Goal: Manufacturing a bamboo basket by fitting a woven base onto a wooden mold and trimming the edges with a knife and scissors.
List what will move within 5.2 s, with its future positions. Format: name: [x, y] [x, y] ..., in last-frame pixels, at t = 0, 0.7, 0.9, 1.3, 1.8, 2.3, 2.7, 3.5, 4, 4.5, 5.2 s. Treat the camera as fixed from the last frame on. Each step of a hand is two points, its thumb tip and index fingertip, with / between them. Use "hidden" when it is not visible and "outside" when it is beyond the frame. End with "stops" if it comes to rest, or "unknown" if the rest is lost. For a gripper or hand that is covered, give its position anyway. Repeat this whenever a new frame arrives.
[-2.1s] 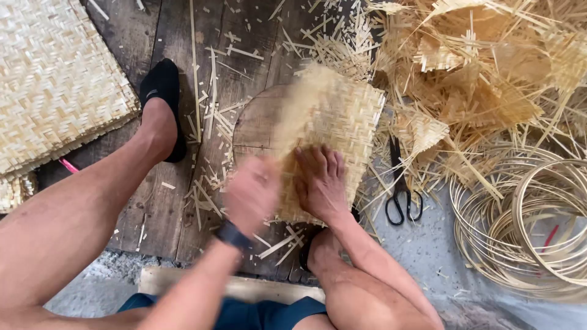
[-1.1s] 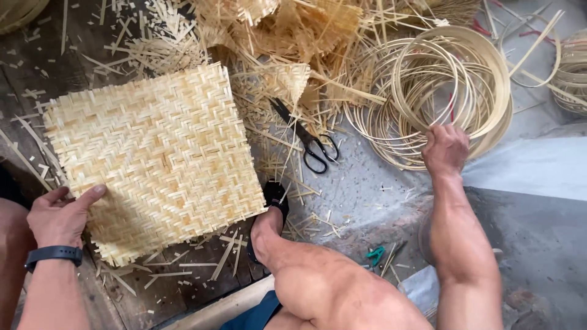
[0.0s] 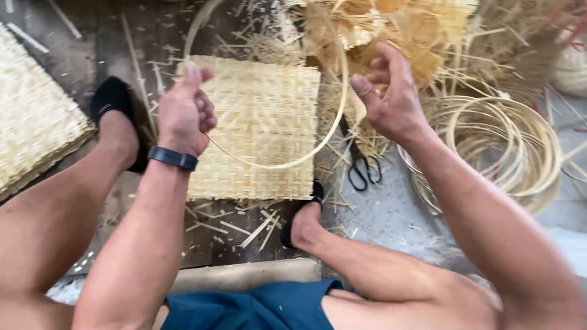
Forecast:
woven bamboo mat: [252, 128] [252, 128] [252, 128] [252, 128] [252, 128] [252, 128] [237, 105] [246, 114] [238, 124] [241, 123] [252, 143]
bamboo hoop: [266, 78] [236, 119] [238, 118] [240, 124] [238, 126] [236, 122] [236, 114] [244, 123] [239, 125] [241, 123] [252, 145]
left hand: [188, 65]/[209, 75] [175, 119]/[169, 108] [180, 121]/[171, 112] [184, 125]/[174, 118] [180, 125]/[173, 121] [177, 121]/[171, 117] [235, 70]/[233, 53] [246, 66]/[246, 69] [244, 64]/[238, 77] [227, 62]/[220, 74] [213, 98]/[206, 91]
right hand: [350, 81]/[375, 44] [295, 120]/[299, 116] [298, 121]/[302, 116] [299, 124]/[303, 121] [298, 125]/[302, 123] [297, 125]/[301, 123] [210, 181]/[216, 138] [243, 130]/[236, 113] [267, 58]/[264, 72] [281, 79]/[278, 91] [298, 109]/[297, 115]

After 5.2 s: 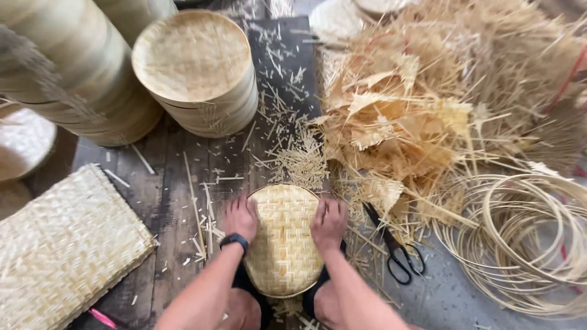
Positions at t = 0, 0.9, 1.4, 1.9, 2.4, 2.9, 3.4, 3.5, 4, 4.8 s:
woven bamboo mat: [284, 238] [257, 243] [272, 220] [271, 242] [268, 238] [273, 238] [277, 239] [277, 241] [273, 243] [264, 240]
bamboo hoop: [284, 240] [258, 245] [274, 225] [273, 242] [267, 236] [273, 235] [276, 238] [277, 240] [274, 241] [267, 239]
black scissors: [393, 245] [393, 245] [393, 245] [393, 245] [364, 245] [350, 232] [336, 222] [326, 216] [324, 215] [332, 222]
left hand: [250, 201]/[244, 196] [203, 229]/[197, 238] [194, 220]/[209, 213] [229, 215]/[207, 209] [293, 219]/[246, 207] [308, 236]/[272, 202] [307, 253]/[287, 205] [309, 255]/[288, 206] [298, 269]/[292, 216] [300, 240]/[264, 222]
right hand: [321, 204]/[322, 208] [329, 242]/[334, 245] [358, 226]/[343, 212] [343, 238]/[343, 236] [372, 275]/[380, 257] [354, 249]/[368, 242] [351, 242]/[361, 231] [340, 225]/[348, 224] [334, 232]/[347, 221] [345, 239]/[356, 225]

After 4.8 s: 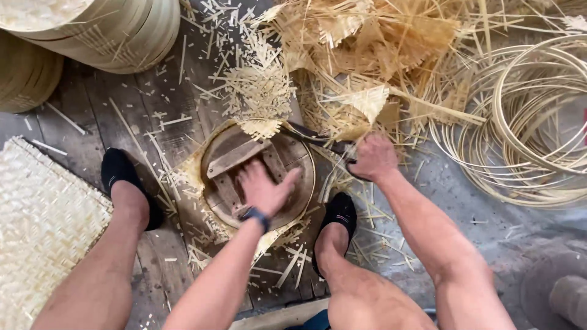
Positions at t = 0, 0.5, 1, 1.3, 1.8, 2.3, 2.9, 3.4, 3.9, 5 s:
black scissors: [330, 144] [332, 147] [331, 144] [327, 142] [325, 144] [318, 146] [330, 144] [317, 146] [322, 148] [329, 142]
left hand: [294, 172]/[252, 158] [294, 194]/[265, 156] [282, 216]/[272, 169] [273, 225]/[272, 177] [252, 228]/[275, 190] [293, 197]/[262, 157] [270, 221]/[282, 176] [299, 191]/[259, 165] [296, 210]/[268, 170] [263, 236]/[278, 191]
right hand: [350, 160]/[362, 142] [349, 157]/[360, 146] [348, 160]/[363, 151] [346, 147]/[354, 149] [342, 146]/[350, 145] [338, 151]/[343, 146] [347, 146]/[346, 132] [343, 152]/[345, 142] [342, 153]/[347, 141] [342, 155]/[356, 150]

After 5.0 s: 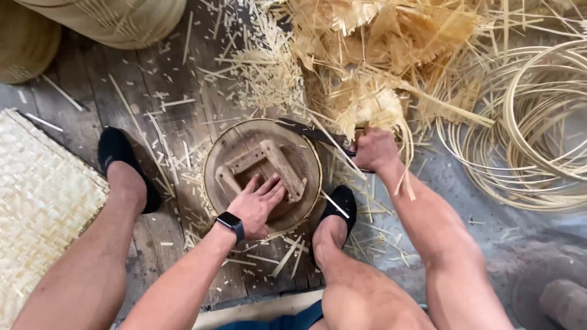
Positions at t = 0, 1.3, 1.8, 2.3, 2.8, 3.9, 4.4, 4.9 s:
woven bamboo mat: [262, 178] [269, 182] [277, 182] [269, 191] [273, 180] [268, 172] [268, 159] [271, 144]
bamboo hoop: [262, 178] [269, 182] [277, 182] [269, 191] [273, 180] [268, 172] [268, 159] [275, 144]
round wooden mold: [262, 178] [269, 182] [276, 183] [271, 192] [272, 180] [269, 173] [268, 160] [289, 152]
black scissors: [334, 139] [435, 66] [397, 163] [397, 176] stops
pile of woven bamboo offcuts: [383, 46] [397, 15] [410, 27] stops
left hand: [266, 231]/[283, 186] [277, 226]/[287, 190] [302, 134]/[301, 121] [316, 147]/[306, 141] [250, 132]/[244, 126] [222, 199]/[219, 200] [254, 213]/[250, 214] [260, 196]/[243, 170]
right hand: [348, 153]/[362, 149] [426, 87]/[455, 96] [386, 187]/[403, 176] [325, 184]/[327, 182] [342, 219]/[347, 214] [320, 183]/[326, 174] [320, 182]/[324, 184] [305, 145]/[278, 137]

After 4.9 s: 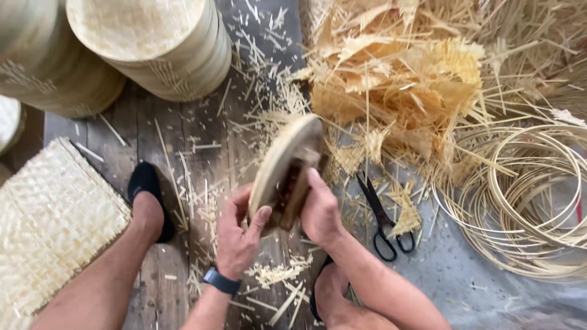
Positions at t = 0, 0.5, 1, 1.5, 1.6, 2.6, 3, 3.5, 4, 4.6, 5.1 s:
woven bamboo mat: [280, 172] [232, 149] [260, 179] [282, 165] [294, 161] [142, 23] [132, 27] hidden hidden hidden hidden
bamboo hoop: [283, 172] [232, 149] [260, 179] [282, 165] [294, 161] [142, 23] [132, 27] hidden hidden hidden hidden
round wooden mold: [293, 182] [339, 213] [305, 198] [278, 186] stops
woven bamboo mat: [55, 215] [55, 215] [55, 215] [55, 215] [55, 215] [55, 215] [55, 215] [55, 215] [70, 232] [72, 224] [21, 224]
left hand: [267, 212]/[254, 191] [190, 151]/[177, 146] [208, 156]/[204, 167] [280, 235]/[295, 215] [264, 223]/[279, 209] [131, 55]/[150, 41] [131, 64]/[130, 39] [125, 283]/[75, 258] [101, 261]/[84, 246] [103, 251]/[83, 248] outside
right hand: [309, 172]/[287, 166] [386, 217]/[362, 201] [330, 215]/[315, 221] [331, 222]/[328, 223] [332, 222]/[328, 226] [335, 218]/[333, 223] [335, 217]/[333, 222] [316, 215]/[317, 229] [311, 236]/[310, 240] [326, 230]/[324, 235] [332, 225]/[329, 230]

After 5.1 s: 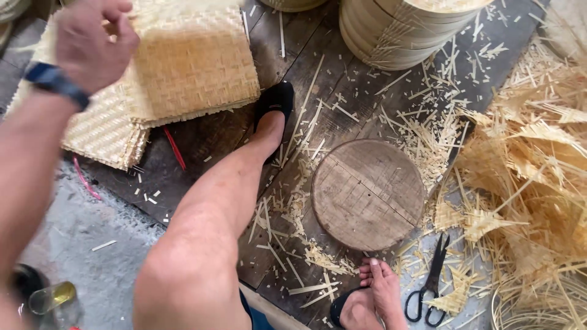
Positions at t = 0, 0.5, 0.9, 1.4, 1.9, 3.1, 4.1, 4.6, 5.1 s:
woven bamboo mat: [170, 23] [392, 189] [366, 181] [379, 180] [383, 182] [366, 187] stops
bamboo hoop: outside outside outside outside outside outside [407, 207] [363, 180] [361, 183]
left hand: [116, 18]/[118, 19] [339, 234]/[335, 229] [323, 160]/[314, 149] [326, 159]/[314, 149] [338, 174]/[330, 172] [313, 141]/[294, 126] [361, 134]/[354, 150] [324, 144]/[328, 131] [321, 146]/[323, 141]
right hand: [374, 261]/[364, 261] [450, 243]/[411, 226] [391, 232]/[391, 231] [351, 212]/[367, 191] [353, 216]/[366, 197] outside [514, 230]/[483, 236] [407, 216]/[414, 206] [403, 220]/[408, 214]

